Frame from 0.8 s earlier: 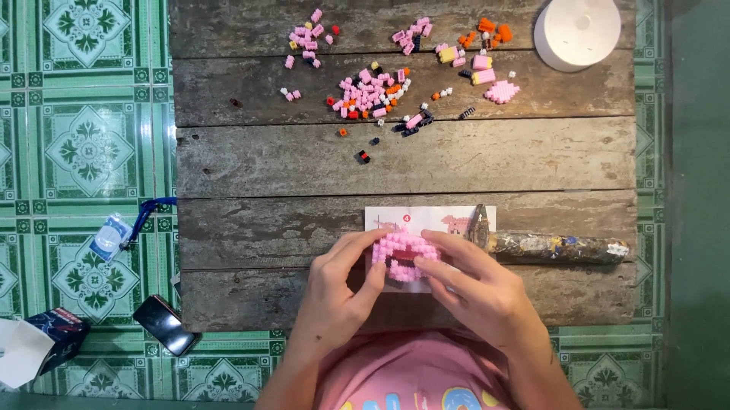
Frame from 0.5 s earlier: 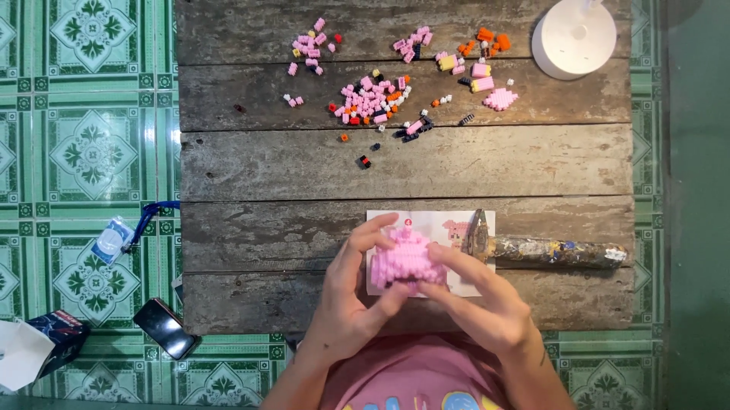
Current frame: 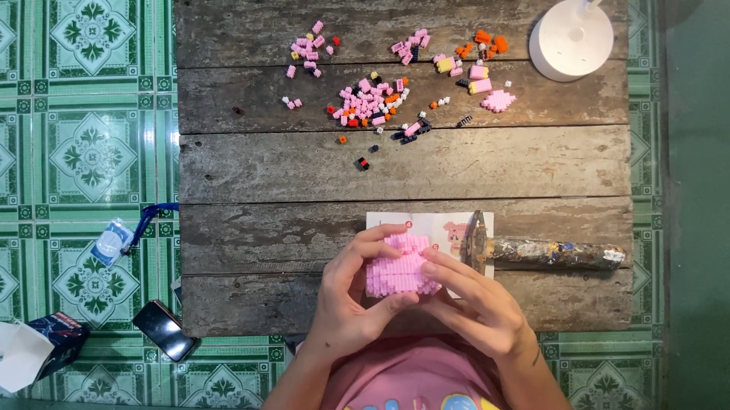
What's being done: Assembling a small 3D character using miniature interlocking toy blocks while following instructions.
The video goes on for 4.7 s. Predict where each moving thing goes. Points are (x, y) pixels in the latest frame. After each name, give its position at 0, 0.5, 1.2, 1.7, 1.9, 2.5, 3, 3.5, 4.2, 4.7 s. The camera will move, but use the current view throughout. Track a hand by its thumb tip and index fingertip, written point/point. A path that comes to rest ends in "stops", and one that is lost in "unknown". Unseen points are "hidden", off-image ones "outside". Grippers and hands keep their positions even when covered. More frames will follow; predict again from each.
pink toy block character: (401, 269) (401, 276) (405, 275) (407, 272) (419, 283) (414, 276) (325, 216) (265, 199) stops
left hand: (419, 297)/(400, 258) (416, 313)/(396, 270) (412, 319)/(395, 264) (380, 262)/(384, 260) (387, 297)/(388, 239) (402, 302)/(399, 244) (335, 241)/(307, 212) (388, 334)/(382, 315) (383, 286)/(396, 281) (388, 288)/(406, 279)
right hand: (426, 304)/(431, 295) (426, 310)/(431, 266) (428, 318)/(427, 263) (415, 291)/(416, 269) (421, 314)/(439, 253) (423, 293)/(438, 246) (455, 276)/(456, 238) (456, 272)/(455, 236) (457, 275)/(458, 244) (451, 283)/(451, 256)

